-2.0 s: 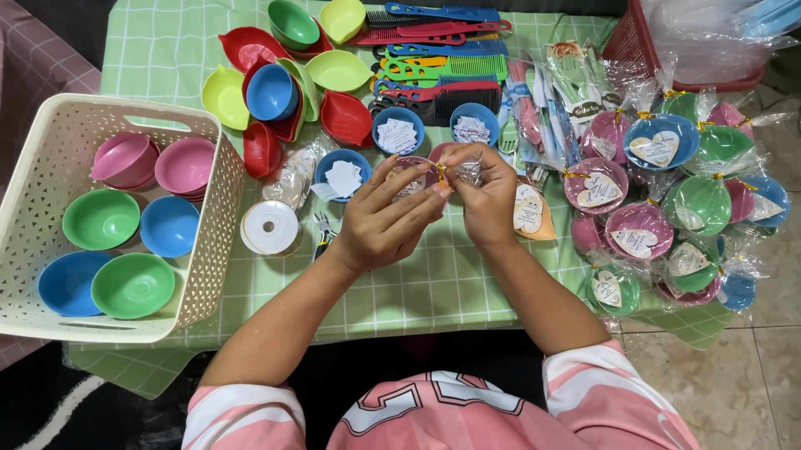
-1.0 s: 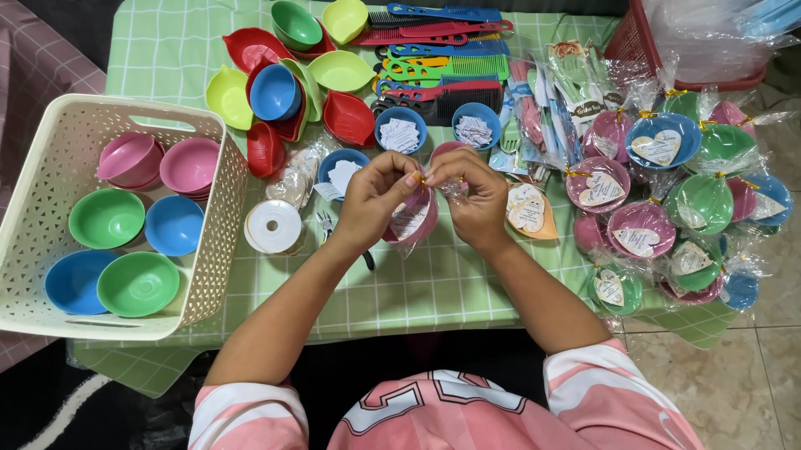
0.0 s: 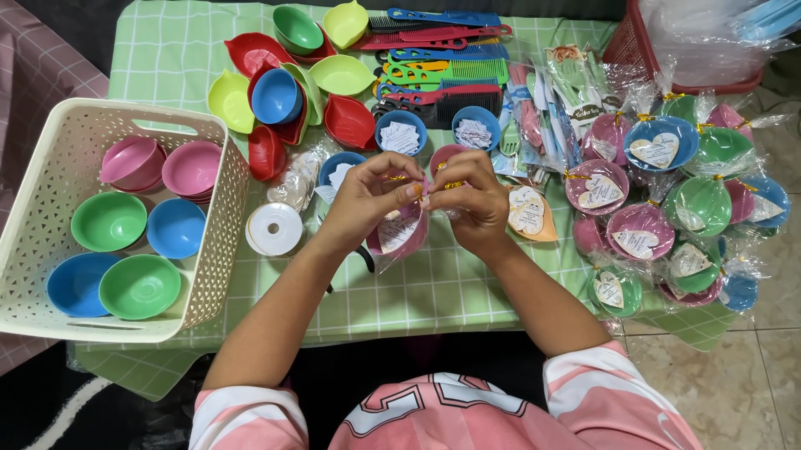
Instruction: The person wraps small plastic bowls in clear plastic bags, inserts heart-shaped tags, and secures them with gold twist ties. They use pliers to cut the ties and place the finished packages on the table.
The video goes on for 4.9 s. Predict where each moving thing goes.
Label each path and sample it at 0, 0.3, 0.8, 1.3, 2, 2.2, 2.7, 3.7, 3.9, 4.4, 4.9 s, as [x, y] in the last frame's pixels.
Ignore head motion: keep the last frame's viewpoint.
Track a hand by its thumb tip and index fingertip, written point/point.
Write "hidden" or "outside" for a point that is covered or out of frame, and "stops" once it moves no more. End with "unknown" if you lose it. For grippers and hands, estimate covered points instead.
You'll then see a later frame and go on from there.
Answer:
pink bowl wrapped in clear bag with gold tie: [398, 230] [402, 227] [417, 206] [417, 195] [420, 191] [415, 200] [538, 224] outside [784, 102] [734, 113] [728, 112]
left hand: [423, 192]/[423, 178] [422, 194]/[426, 189] [409, 173]/[415, 175] [416, 171]/[413, 169] [410, 168]/[403, 173] [403, 164]/[393, 170] [444, 200]/[438, 175] [443, 220]/[451, 179] [445, 217]/[444, 189] [441, 215]/[435, 199] [439, 214]/[435, 197]
right hand: [435, 190]/[422, 208] [437, 190]/[428, 204] [447, 160]/[437, 143] [423, 172]/[432, 143] [405, 208]/[438, 132] [389, 248]/[417, 150] [520, 263]/[552, 190] [800, 114]/outside [766, 105]/[793, 67] [758, 94]/[750, 91] outside/[782, 71]

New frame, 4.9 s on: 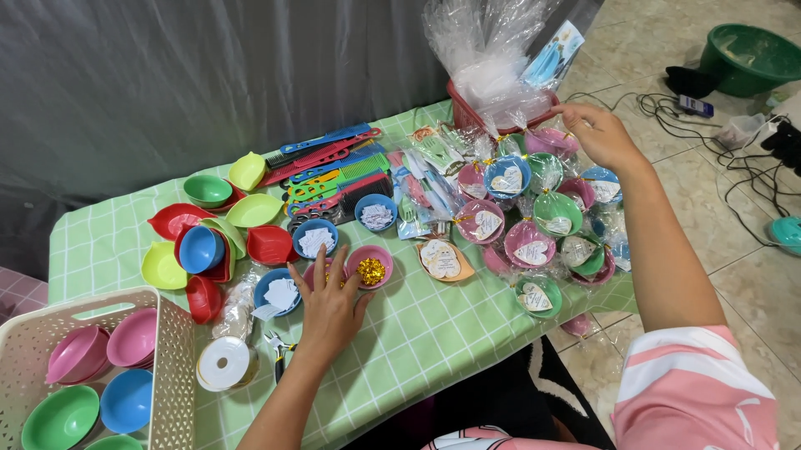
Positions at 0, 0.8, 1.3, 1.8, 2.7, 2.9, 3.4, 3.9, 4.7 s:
clear plastic bag: hidden hidden hidden hidden hidden hidden [516, 80] [513, 70] [525, 54]
right hand: [560, 108]/[551, 108] [465, 306]/[458, 290] [500, 155]/[494, 144] [512, 113]/[516, 99] [527, 115]/[509, 103] [502, 103]/[518, 100] [533, 61]/[517, 66] [542, 54]/[525, 50] [574, 45]/[551, 34]

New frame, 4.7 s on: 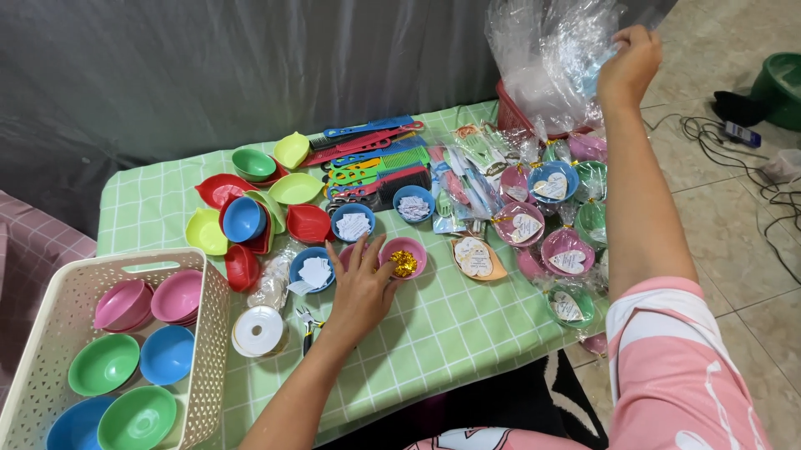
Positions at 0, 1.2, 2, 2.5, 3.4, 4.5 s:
clear plastic bag: [582, 60] [400, 260] [397, 264] [375, 255] [373, 256] [374, 290]
bundle of clear plastic bags: [544, 72] [542, 49] [543, 60] [544, 72] stops
left hand: [401, 278]/[395, 267] [372, 258]/[378, 249] [374, 255]/[377, 244] [358, 250]/[345, 232] [340, 241]/[342, 236] [347, 243]/[343, 234]
right hand: [635, 55]/[612, 42] [509, 118]/[505, 115] [535, 127]/[544, 126] [555, 79]/[556, 87] [371, 220]/[371, 213] [367, 248]/[361, 228]

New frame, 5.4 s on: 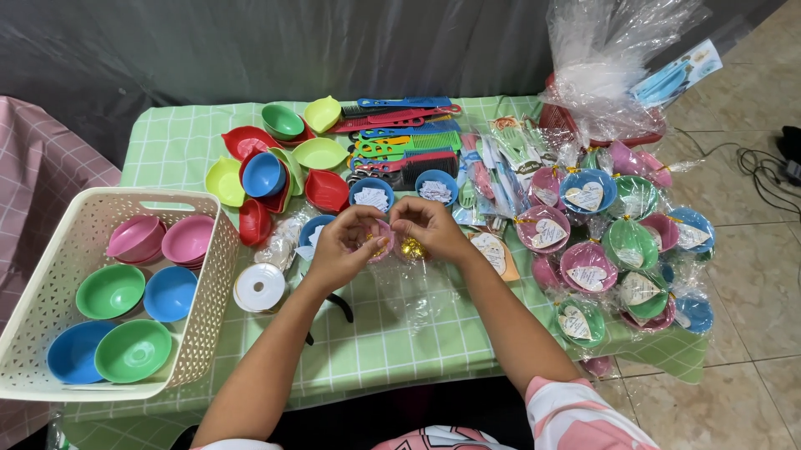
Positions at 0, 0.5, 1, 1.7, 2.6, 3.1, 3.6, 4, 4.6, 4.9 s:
clear plastic bag: [411, 278] [415, 291] [414, 280] [419, 261] [415, 257] [413, 265] [418, 273] [428, 276] [420, 269] [412, 257]
cream perforated basket of bowls: [123, 294] [123, 294] [123, 294] [126, 278] [142, 243] stops
small green plastic bowl: [110, 291] [110, 291] [110, 291] [110, 291] [134, 246] [136, 242] [281, 187] [374, 171] [381, 188] [384, 192]
left hand: [389, 238]/[384, 213] [376, 243]/[379, 256] [261, 239]/[260, 231] [173, 373]/[178, 353] [107, 272]/[125, 270] [157, 266]/[132, 269] [276, 212]/[281, 212] [372, 201]/[377, 194] [372, 219]/[377, 190] [383, 220]/[370, 188]
right hand: [386, 221]/[386, 220] [403, 226]/[403, 227] [413, 213]/[411, 211] [426, 203]/[426, 202] [422, 203]/[422, 202] [419, 205]/[419, 207] [413, 204]/[410, 203] [405, 221]/[401, 224] [401, 219]/[398, 220] [409, 201]/[411, 193]

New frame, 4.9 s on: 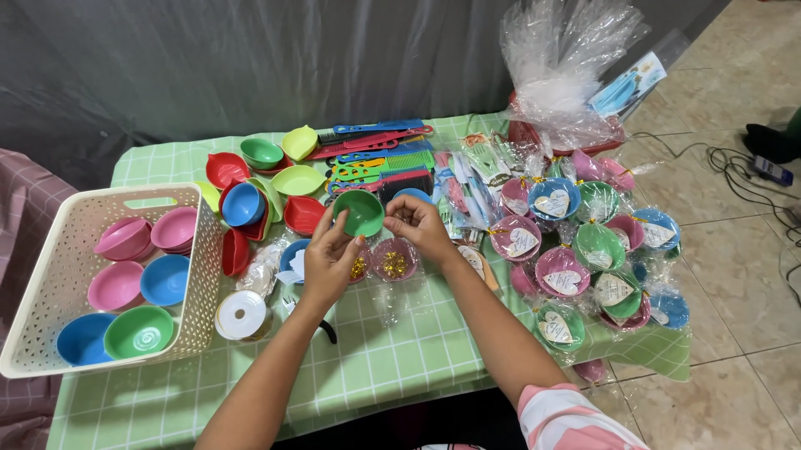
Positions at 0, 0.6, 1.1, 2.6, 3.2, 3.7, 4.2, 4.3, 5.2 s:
small green plastic bowl: [357, 214] [359, 216] [361, 213] [367, 224] [369, 227] stops
orange dish of heart tags: [474, 265] [474, 265] [474, 265] [474, 265] [474, 265] [461, 266] [453, 262] [449, 262] [430, 256]
right hand: [380, 220]/[382, 214] [381, 216]/[385, 203] [380, 219]/[378, 187] [386, 216]/[383, 201] [430, 193]/[424, 183] [467, 298]/[462, 279] [462, 291]/[451, 286] [460, 289]/[449, 286] [447, 269]/[446, 248]

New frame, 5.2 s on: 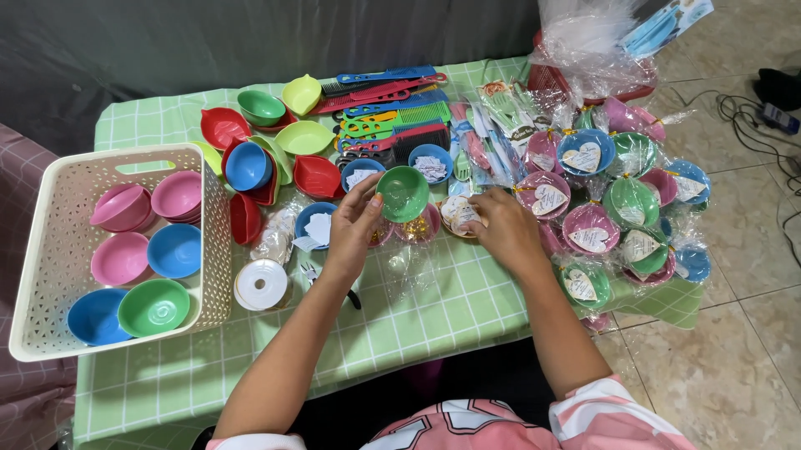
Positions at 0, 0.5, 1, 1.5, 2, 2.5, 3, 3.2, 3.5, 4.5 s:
heart-shaped paper tag: hidden hidden [479, 201] [425, 144] [446, 117] [392, 173] [384, 187] stops
right hand: [472, 229]/[471, 208] [468, 231]/[475, 215] [481, 193]/[483, 184] [422, 133]/[435, 118] [442, 124]/[461, 95] [399, 165]/[388, 166] [390, 180]/[382, 181] [388, 177]/[382, 181] [387, 172]/[385, 180] [387, 169]/[383, 178]

